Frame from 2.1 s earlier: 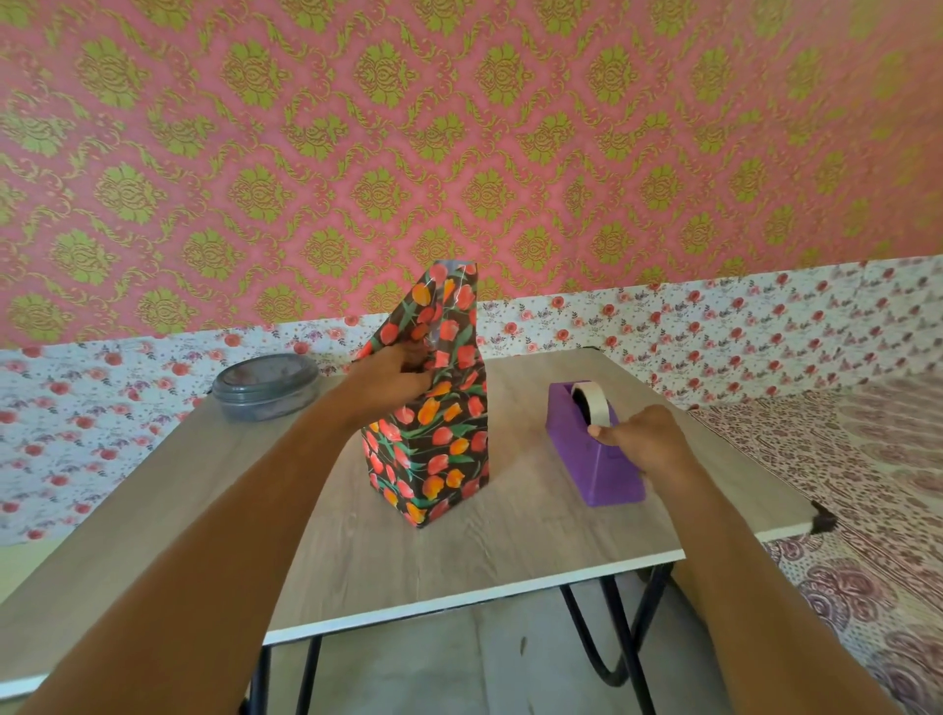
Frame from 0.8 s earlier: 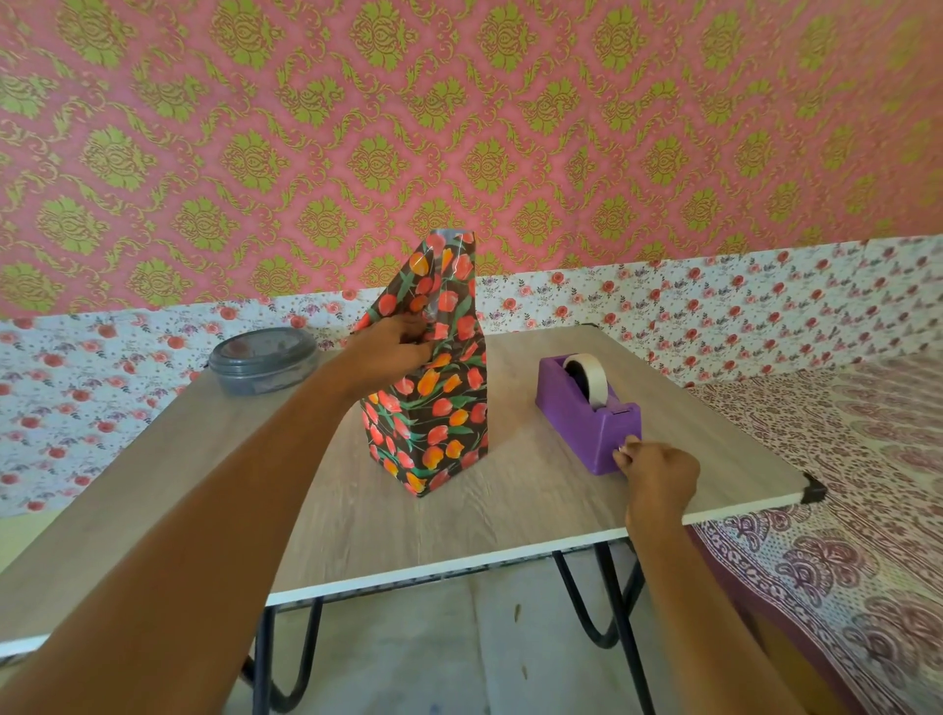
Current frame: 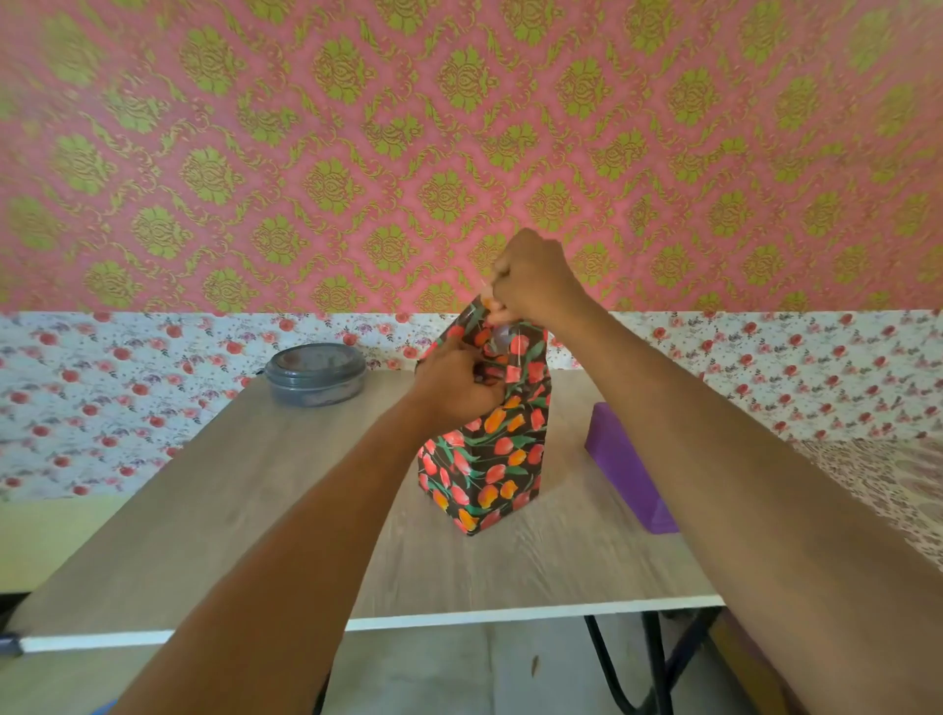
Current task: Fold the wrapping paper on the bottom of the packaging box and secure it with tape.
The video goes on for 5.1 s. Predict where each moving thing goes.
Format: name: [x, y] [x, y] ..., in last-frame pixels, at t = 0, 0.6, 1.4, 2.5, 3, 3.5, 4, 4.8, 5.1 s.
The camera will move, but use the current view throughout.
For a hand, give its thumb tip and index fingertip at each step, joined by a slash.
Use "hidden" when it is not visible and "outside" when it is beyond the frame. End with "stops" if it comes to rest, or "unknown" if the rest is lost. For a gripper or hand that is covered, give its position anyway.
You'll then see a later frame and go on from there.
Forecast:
left hand: [500, 382]/[485, 394] [506, 380]/[493, 389] [519, 379]/[470, 337] [518, 383]/[484, 348] [534, 373]/[495, 361] [518, 374]/[490, 340] [499, 362]/[488, 371] [499, 362]/[487, 339] [494, 371]/[485, 361]
right hand: [497, 290]/[497, 287] [506, 345]/[511, 319] [496, 330]/[503, 297] [479, 305]/[478, 279] [510, 332]/[527, 314] [519, 293]/[528, 283] [505, 300]/[505, 262] [509, 330]/[508, 312] [511, 331]/[518, 313]

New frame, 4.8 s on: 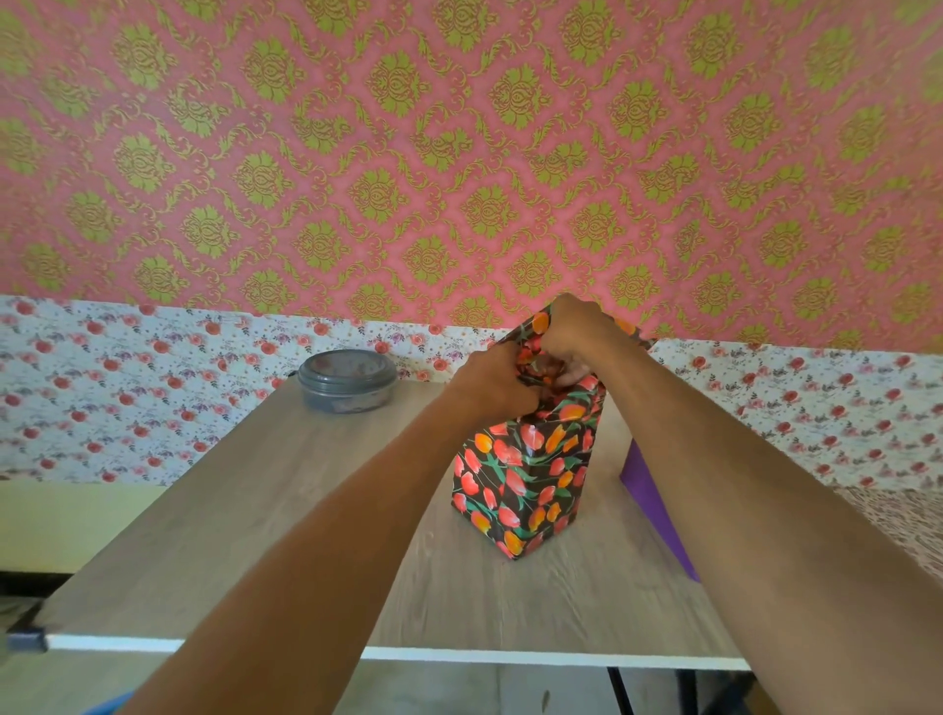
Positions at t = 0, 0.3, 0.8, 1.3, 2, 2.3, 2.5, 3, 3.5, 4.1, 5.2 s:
left hand: [544, 386]/[532, 361] [538, 395]/[528, 384] [539, 397]/[521, 398] [535, 394]/[528, 395] [548, 402]/[545, 402] [545, 405]/[539, 407] [549, 404]/[542, 409] [547, 404]/[541, 413] [548, 400]/[540, 407] [545, 404]/[543, 408] [559, 404]/[551, 390]
right hand: [555, 353]/[554, 334] [557, 354]/[565, 336] [549, 356]/[556, 349] [555, 347]/[554, 347] [556, 354]/[561, 332] [567, 330]/[566, 323] [567, 334]/[563, 326] [568, 338]/[567, 321] [574, 341]/[568, 339] [577, 371]/[580, 375] [602, 307]/[587, 311]

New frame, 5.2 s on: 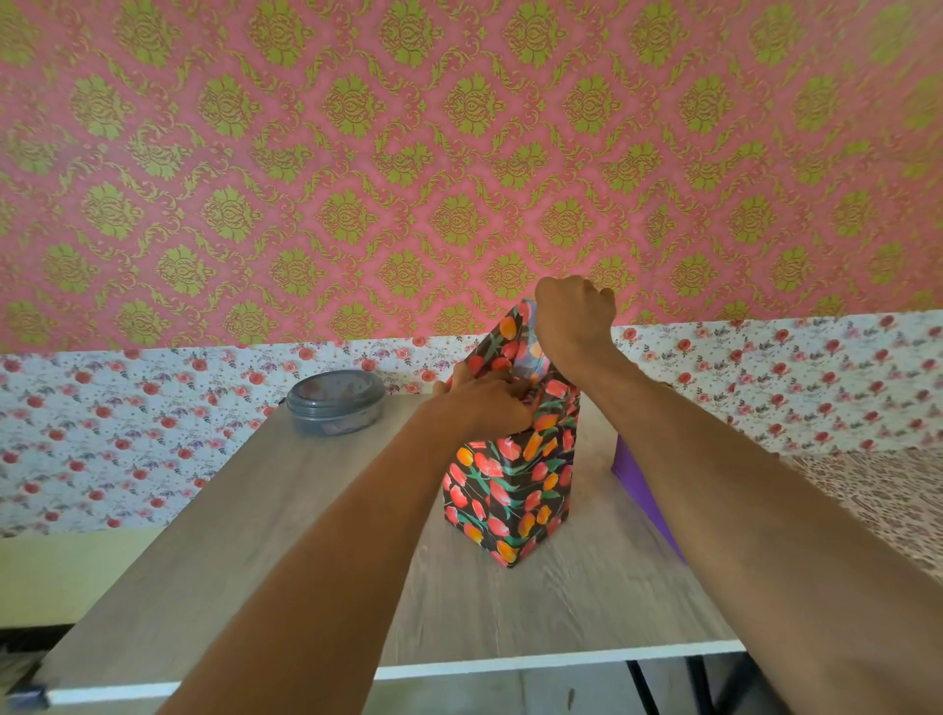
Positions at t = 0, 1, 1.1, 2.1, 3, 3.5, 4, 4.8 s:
left hand: [534, 406]/[531, 392] [521, 408]/[515, 422] [519, 406]/[516, 421] [495, 401]/[510, 409] [501, 360]/[513, 373] [473, 348]/[485, 367] [483, 359]/[485, 361] [480, 370]/[488, 362]
right hand: [568, 305]/[554, 311] [564, 298]/[552, 310] [567, 300]/[556, 311] [607, 281]/[566, 325] [515, 434]/[525, 373] [499, 442]/[512, 396] [521, 439]/[516, 390] [519, 445]/[516, 399]

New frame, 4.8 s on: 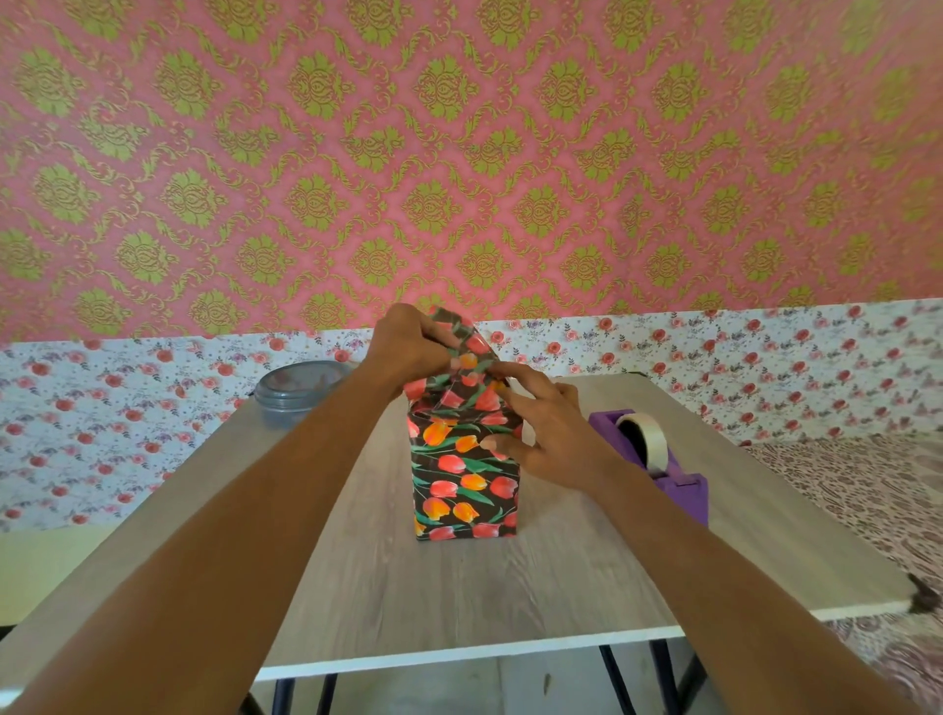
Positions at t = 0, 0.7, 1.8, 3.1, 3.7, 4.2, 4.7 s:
left hand: [444, 359]/[453, 350] [440, 363]/[445, 342] [453, 398]/[458, 357] [466, 398]/[465, 388] [457, 324]/[431, 327] [431, 310]/[423, 306] [465, 379]/[474, 375]
right hand: [481, 434]/[481, 388] [486, 438]/[476, 382] [485, 453]/[475, 399] [501, 375]/[490, 393] [485, 386]/[472, 387] [482, 380]/[466, 382] [479, 406]/[478, 368]

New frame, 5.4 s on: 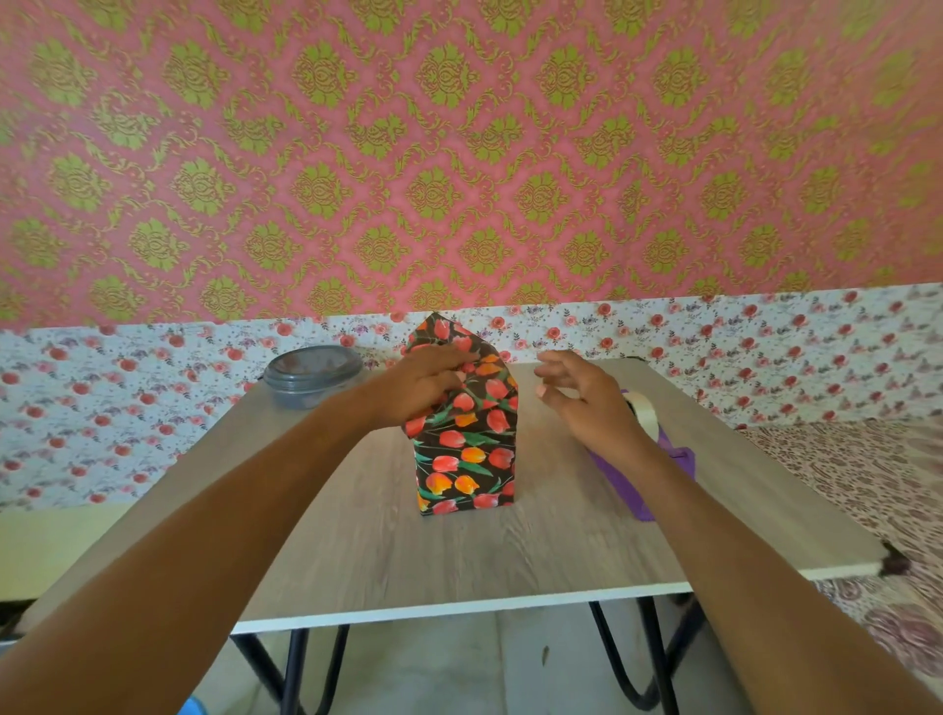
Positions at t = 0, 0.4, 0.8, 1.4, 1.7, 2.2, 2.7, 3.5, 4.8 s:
left hand: [464, 374]/[474, 357] [432, 339]/[405, 336] [432, 361]/[432, 353] [463, 371]/[465, 351] [427, 341]/[439, 335] [409, 372]/[432, 353] [420, 410]/[417, 401] [473, 380]/[467, 377] [453, 367]/[455, 371]
right hand: [537, 387]/[535, 356] [507, 368]/[494, 358] [494, 357]/[501, 383] [491, 358]/[498, 388] [496, 359]/[517, 394] [494, 362]/[501, 390] [495, 364]/[494, 386] [492, 372]/[487, 362] [636, 438]/[671, 450]

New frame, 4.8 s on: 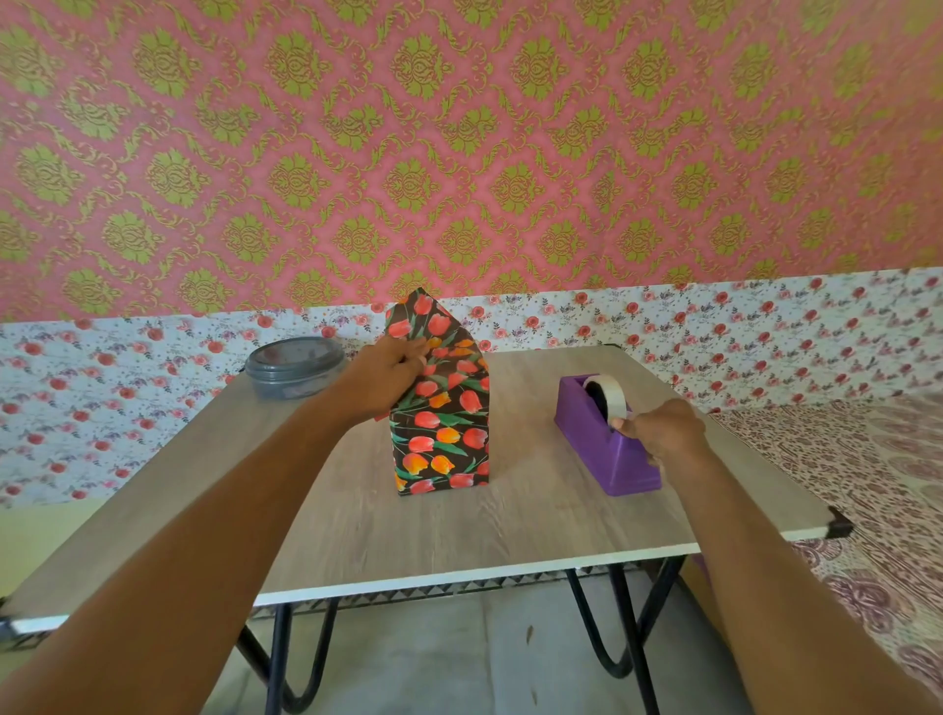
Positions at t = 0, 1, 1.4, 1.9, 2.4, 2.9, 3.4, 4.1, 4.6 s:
box wrapped in tulip-print paper: [441, 408] [440, 409] [446, 404] [455, 404] [455, 405] [456, 406] [465, 405] stops
piece of clear tape: hidden [645, 457] [543, 352] [429, 319] [400, 343] hidden hidden hidden hidden
left hand: [425, 351]/[429, 356] [422, 357]/[423, 347] [411, 356]/[415, 355] [420, 355]/[418, 340] [422, 367]/[413, 341] [423, 365]/[413, 337] [436, 365]/[424, 337] [425, 361]/[429, 333] [435, 399]/[440, 341]
right hand: [604, 418]/[637, 428] [639, 462]/[635, 472] [548, 361]/[539, 368] [430, 324]/[435, 314] [407, 344]/[424, 319] [409, 355]/[426, 342] [406, 357]/[437, 348] [439, 348]/[481, 345] [526, 350]/[500, 338]

